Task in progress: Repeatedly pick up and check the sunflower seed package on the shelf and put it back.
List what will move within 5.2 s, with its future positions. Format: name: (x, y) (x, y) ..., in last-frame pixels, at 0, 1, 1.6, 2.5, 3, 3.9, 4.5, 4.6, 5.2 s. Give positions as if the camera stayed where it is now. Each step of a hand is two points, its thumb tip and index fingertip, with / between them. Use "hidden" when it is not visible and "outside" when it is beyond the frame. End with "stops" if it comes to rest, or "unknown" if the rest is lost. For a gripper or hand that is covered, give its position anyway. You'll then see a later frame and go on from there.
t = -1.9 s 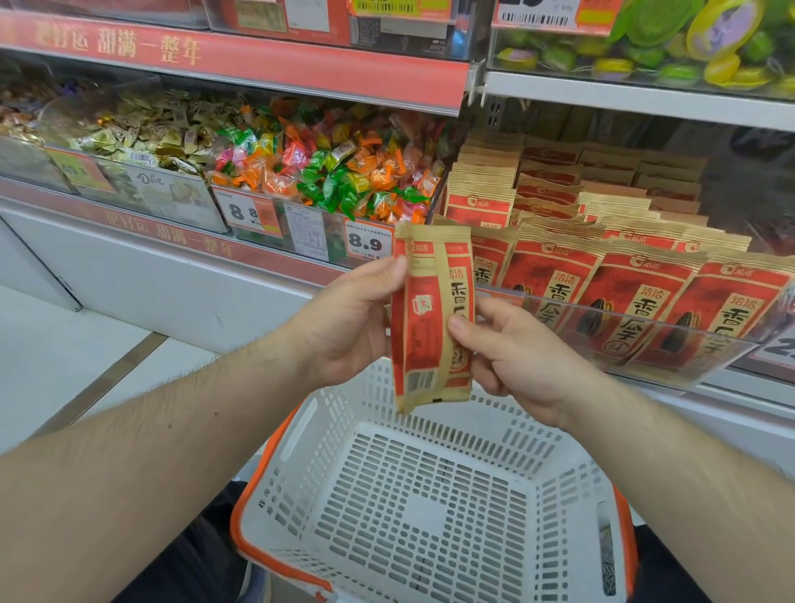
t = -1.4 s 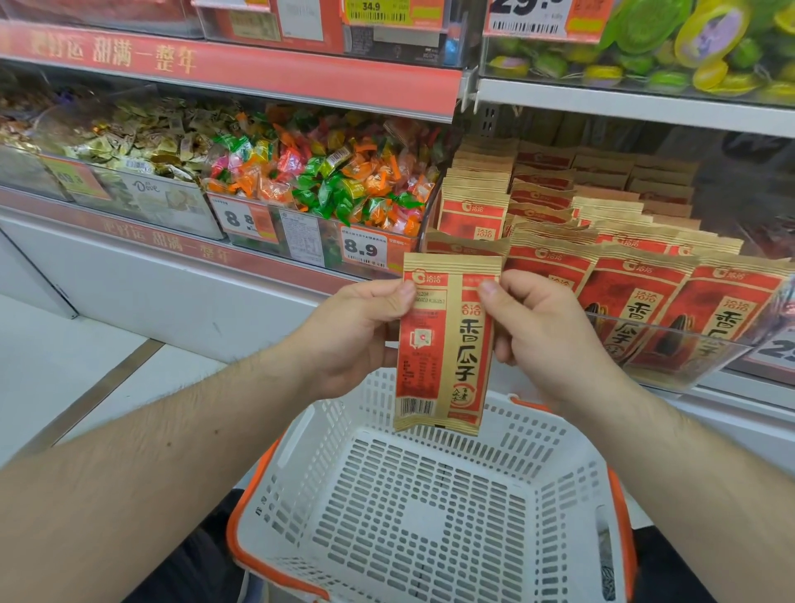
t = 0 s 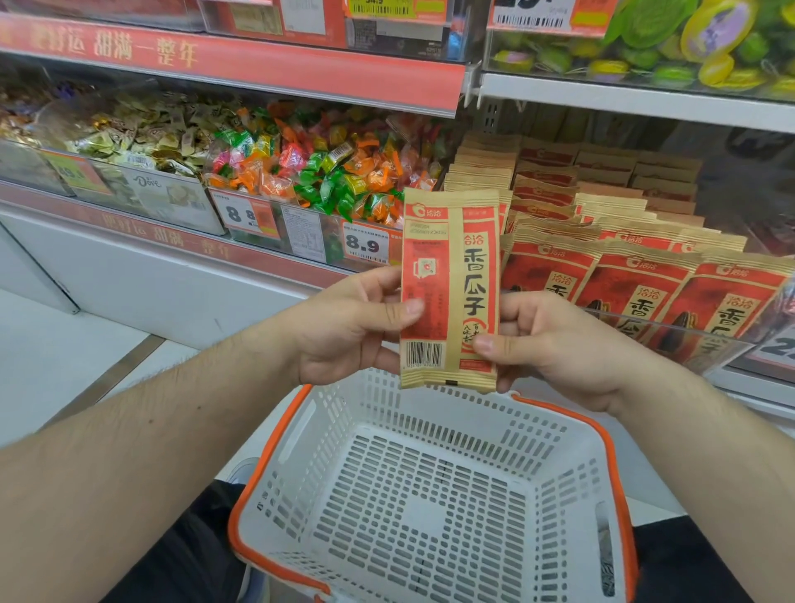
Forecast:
red and tan sunflower seed packet: (450, 290) (430, 357) (444, 392) (431, 328) (418, 324) (448, 320) (450, 315) (456, 299) (567, 104)
red and tan sunflower seed packet: (504, 255) (504, 255) (504, 255) (504, 255) (504, 255) hidden hidden hidden (466, 260)
left hand: (441, 316)/(452, 290) (447, 356)/(450, 296) (438, 356)/(471, 368) (421, 303)/(426, 296) (409, 306)/(428, 283) (419, 303)/(440, 307) (422, 244)/(442, 274) (389, 206)/(420, 232) (438, 245)/(451, 239)
right hand: (464, 348)/(451, 336) (447, 313)/(458, 339) (454, 323)/(454, 349) (449, 355)/(460, 395) (448, 328)/(461, 362) (461, 307)/(452, 310) (469, 306)/(461, 313) (479, 294)/(472, 302) (577, 131)/(574, 128)

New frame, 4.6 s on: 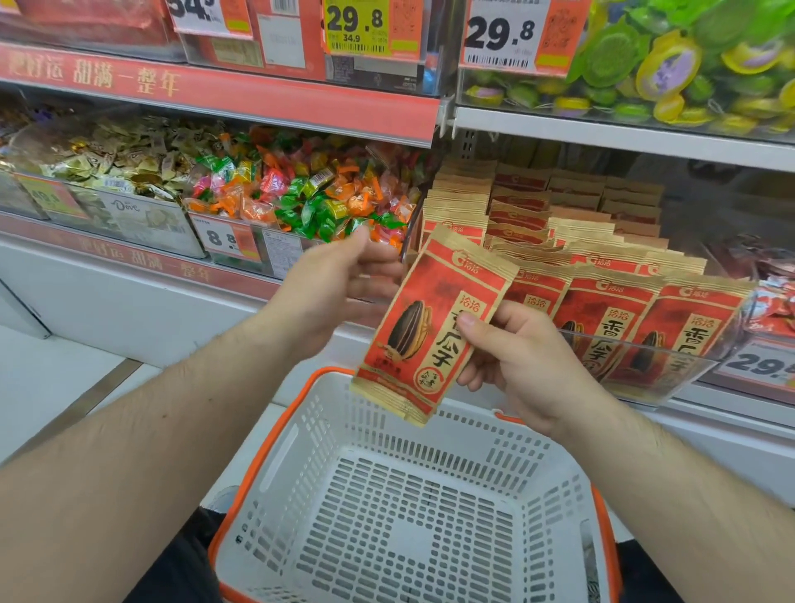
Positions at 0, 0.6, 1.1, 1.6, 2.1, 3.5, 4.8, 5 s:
red and tan sunflower seed packet: (435, 323) (534, 138) (451, 231) (447, 244) (467, 269) (443, 272) stops
red and tan sunflower seed packet: hidden (443, 285) (443, 288) (444, 286) (408, 229) (424, 381) (413, 325) (414, 324)
left hand: (367, 233)/(398, 259) (416, 270)/(429, 265) (416, 268)/(430, 265) (417, 261)/(436, 259) (363, 185)/(368, 194) (407, 345)/(419, 340) (409, 367)/(419, 338) (404, 355)/(412, 327)
right hand: (456, 319)/(450, 327) (543, 165)/(540, 163) (463, 224)/(469, 211) (471, 227)/(468, 229) (477, 229)/(472, 232) (462, 296)/(446, 329) (438, 387)/(421, 356) (430, 388)/(419, 355)

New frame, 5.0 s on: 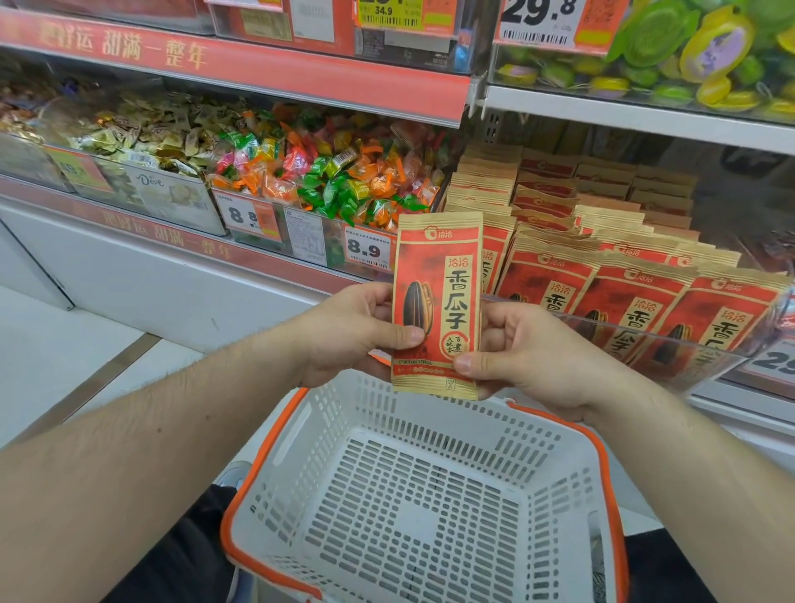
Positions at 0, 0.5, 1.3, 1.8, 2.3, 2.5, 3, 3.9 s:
red and tan sunflower seed packet: (437, 305) (424, 361) (440, 384) (427, 343) (420, 346) (423, 351) (431, 347) (434, 341)
left hand: (424, 336)/(433, 308) (442, 355)/(440, 324) (439, 336)/(461, 361) (415, 301)/(432, 313) (412, 309)/(436, 309) (410, 314)/(456, 309) (412, 280)/(441, 300) (418, 335)/(431, 332)
right hand: (450, 369)/(440, 337) (443, 328)/(453, 338) (453, 314)/(447, 345) (440, 387)/(463, 413) (443, 362)/(457, 372) (435, 351)/(430, 332) (445, 328)/(440, 328) (460, 335)/(458, 356)

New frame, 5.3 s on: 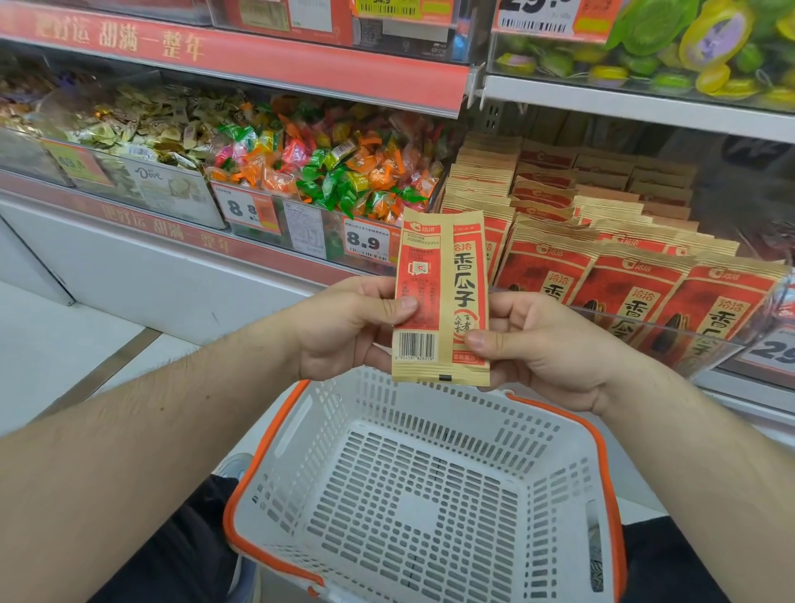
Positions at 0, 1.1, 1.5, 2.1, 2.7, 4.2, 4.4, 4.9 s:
red and tan sunflower seed packet: (441, 298) (437, 362) (416, 324) (412, 312) (448, 315) (467, 228) (462, 247) (462, 256)
left hand: (425, 310)/(442, 303) (447, 327)/(452, 348) (426, 289)/(426, 295) (407, 280)/(410, 284) (418, 298)/(449, 282) (433, 237)/(436, 231) (436, 239)/(435, 226) (442, 224)/(445, 215)
right hand: (466, 343)/(441, 320) (451, 300)/(449, 329) (434, 329)/(454, 361) (441, 363)/(450, 391) (432, 352)/(436, 344) (473, 203)/(488, 193) (467, 232)/(488, 224) (480, 230)/(481, 234)

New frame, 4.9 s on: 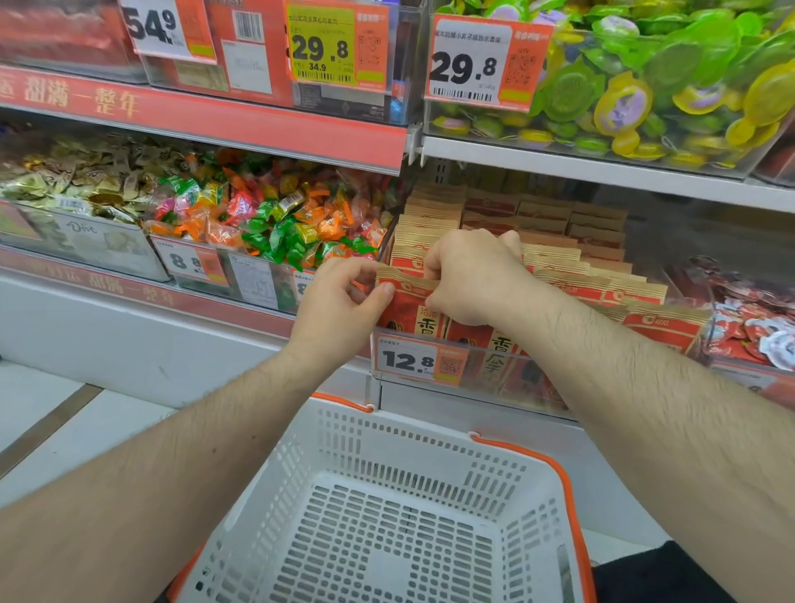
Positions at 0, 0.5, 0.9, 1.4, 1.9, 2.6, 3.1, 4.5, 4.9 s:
red and tan sunflower seed packet: (410, 311) (429, 300) stops
red and tan sunflower seed packet: hidden hidden hidden (485, 223) (486, 231) (477, 231) (497, 159) (397, 364) (395, 372)
left hand: (389, 279)/(391, 271) (482, 254)/(476, 226) (500, 228)/(502, 201) (496, 258)/(486, 261) (502, 253)/(487, 263) (465, 232)/(468, 217) (487, 81)/(498, 71) (387, 351)/(393, 331) (381, 346)/(396, 331)
right hand: (427, 284)/(427, 288) (498, 244)/(501, 235) (507, 253)/(511, 213) (504, 233)/(496, 225) (500, 246)/(504, 252) (481, 270)/(494, 252) (539, 136)/(599, 45) (425, 346)/(415, 356) (429, 328)/(423, 365)

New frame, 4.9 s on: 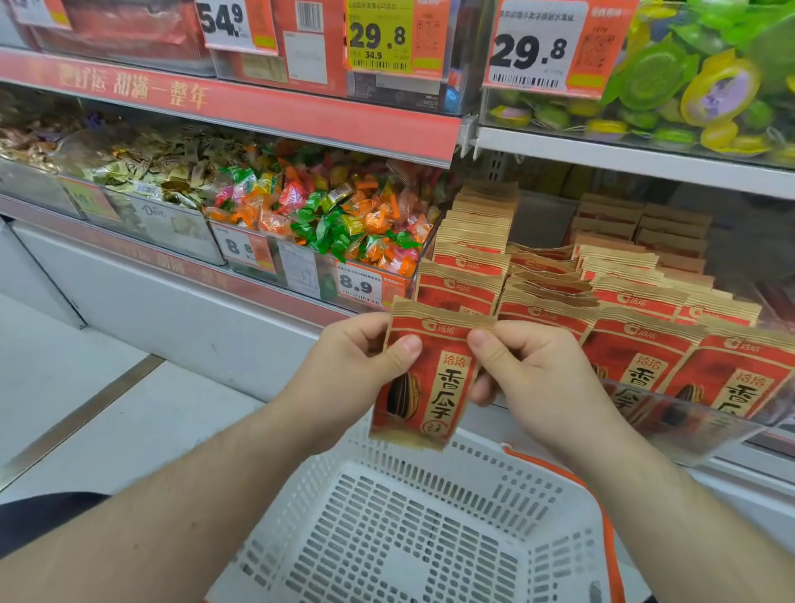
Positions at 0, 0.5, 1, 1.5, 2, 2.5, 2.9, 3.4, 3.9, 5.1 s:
red and tan sunflower seed packet: (429, 373) (432, 378) (431, 344) (422, 315) (419, 305) (424, 383) (429, 419) (427, 409) (405, 366) (428, 388)
left hand: (416, 344)/(433, 330) (414, 324)/(437, 321) (423, 335)/(443, 325) (419, 350)/(437, 322) (423, 343)/(416, 307) (450, 430)/(446, 352) (442, 377)/(455, 355) (433, 364)/(449, 355) (397, 324)/(404, 328) (404, 319)/(431, 317)
right hand: (469, 330)/(460, 368) (459, 342)/(456, 379) (458, 354)/(451, 378) (456, 402)/(442, 358) (446, 412)/(438, 347) (443, 355)/(439, 369) (442, 358)/(454, 392) (445, 351)/(446, 391) (428, 424)/(455, 448) (451, 344)/(444, 346)

